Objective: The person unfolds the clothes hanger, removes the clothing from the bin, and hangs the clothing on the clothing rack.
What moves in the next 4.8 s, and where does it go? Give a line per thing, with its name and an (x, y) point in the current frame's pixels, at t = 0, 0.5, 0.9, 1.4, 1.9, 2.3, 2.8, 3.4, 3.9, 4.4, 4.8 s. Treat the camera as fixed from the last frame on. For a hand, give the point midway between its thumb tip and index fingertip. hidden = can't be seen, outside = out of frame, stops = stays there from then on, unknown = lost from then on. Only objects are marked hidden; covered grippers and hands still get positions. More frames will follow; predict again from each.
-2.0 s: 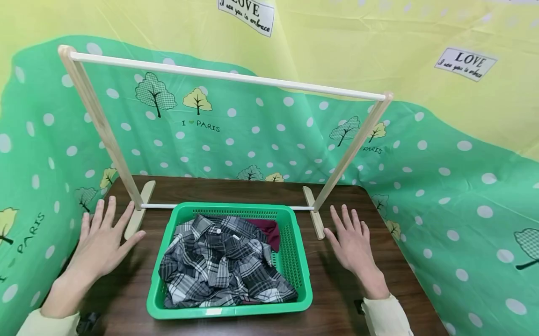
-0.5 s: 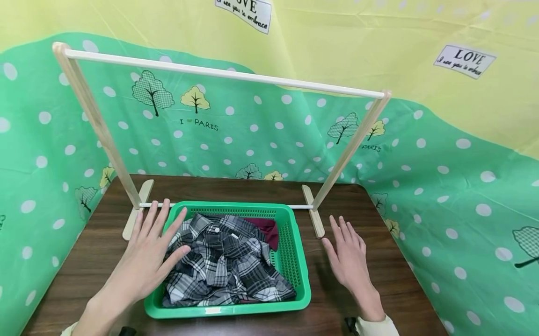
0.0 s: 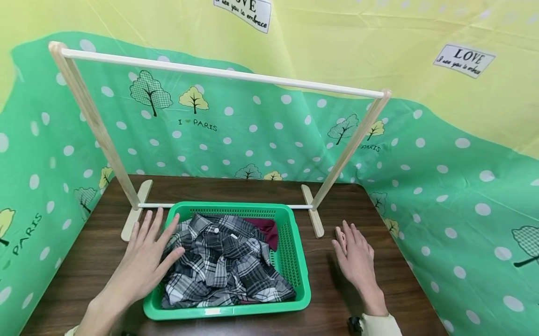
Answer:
pink folding hanger: hidden (346, 248) (346, 248) (346, 248) (346, 248) (349, 250) (347, 248) (334, 232) (318, 231) (308, 233) (302, 234)
left hand: (187, 232) (182, 236) (179, 236) (175, 233) (176, 233) unknown
right hand: (349, 233) (358, 235) (368, 238) (370, 244) (373, 246) (368, 247) (363, 241) (351, 228) (337, 226) (327, 228) (322, 228)

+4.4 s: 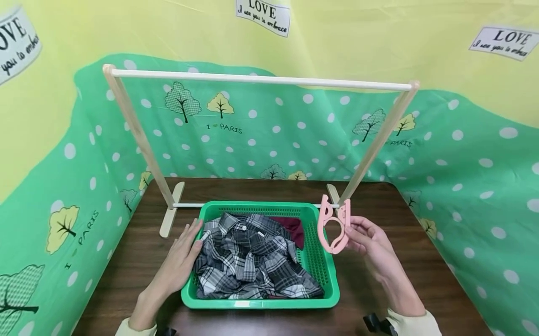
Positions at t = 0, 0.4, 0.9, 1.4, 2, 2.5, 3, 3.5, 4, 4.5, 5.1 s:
pink folding hanger: (334, 230) (328, 231) (311, 230) (294, 229) (278, 231) (279, 237) (274, 239) (271, 233) (273, 235) (261, 228) (265, 221)
left hand: (209, 231) (210, 231) (227, 227) (263, 221) (277, 205) (281, 214) (262, 207) (248, 215) (256, 244) (253, 237) (257, 232)
right hand: (354, 225) (349, 225) (331, 222) (314, 220) (298, 218) (295, 207) (307, 207) (316, 213) (316, 213) (319, 217) (312, 232)

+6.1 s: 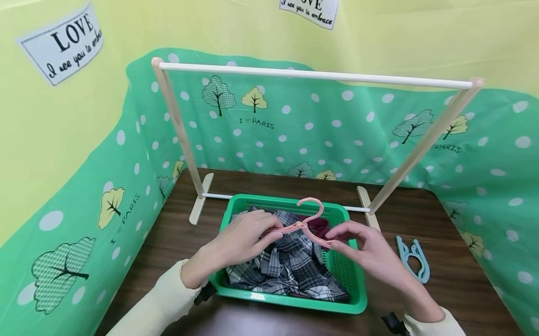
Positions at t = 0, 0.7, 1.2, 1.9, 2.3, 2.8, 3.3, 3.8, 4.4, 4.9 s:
pink folding hanger: (302, 225) (300, 223) (293, 221) (289, 217) (289, 215) (289, 215) (302, 222) (305, 225) (308, 225) (314, 224)
left hand: (292, 235) (288, 234) (283, 233) (280, 229) (279, 224) (280, 226) (291, 229) (286, 230) (282, 228) (274, 214)
right hand: (337, 242) (343, 235) (364, 218) (381, 228) (384, 235) (375, 244) (340, 234) (330, 238) (334, 240) (339, 240)

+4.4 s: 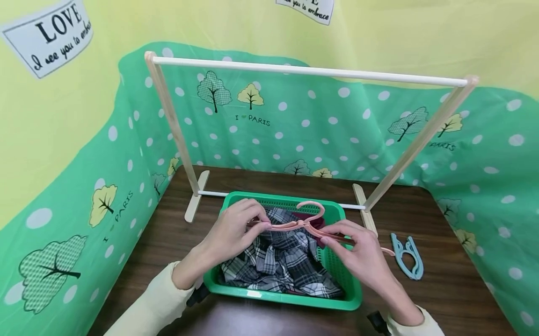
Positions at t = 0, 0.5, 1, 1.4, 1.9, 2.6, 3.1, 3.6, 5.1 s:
pink folding hanger: (303, 223) (309, 222) (308, 225) (320, 220) (332, 213) (348, 207) (355, 207) (361, 208) (309, 218)
left hand: (277, 226) (269, 212) (272, 210) (245, 204) (238, 213) (246, 205) (262, 209) (253, 215) (277, 216)
right hand: (329, 238) (334, 238) (335, 240) (345, 235) (355, 231) (369, 225) (376, 226) (381, 228) (334, 234)

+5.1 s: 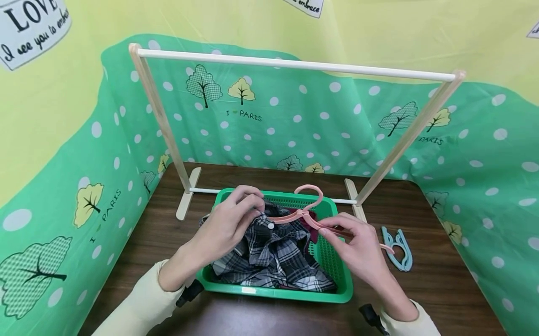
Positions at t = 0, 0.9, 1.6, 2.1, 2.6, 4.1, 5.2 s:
pink folding hanger: (302, 214) (284, 215) (284, 218) (282, 220) (275, 214) (261, 200) (255, 195)
left hand: (269, 213) (283, 214) (288, 222) (285, 226) (279, 220) (266, 210) (260, 202)
right hand: (327, 229) (307, 233) (311, 234) (311, 235) (326, 222) (313, 231) (354, 224)

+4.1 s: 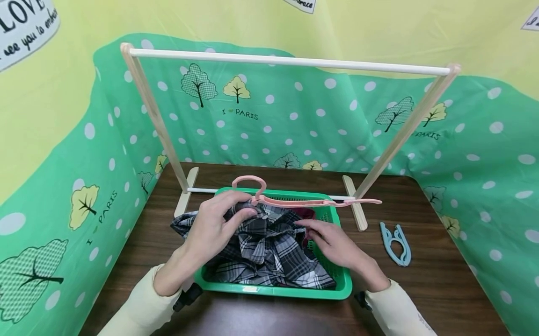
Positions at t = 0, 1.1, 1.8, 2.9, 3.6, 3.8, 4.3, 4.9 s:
pink folding hanger: (258, 199) (251, 193) (250, 198) (252, 196) (248, 195) (248, 195) (250, 196) (250, 198)
right hand: (311, 228) (351, 221) (370, 214) (365, 219) unknown

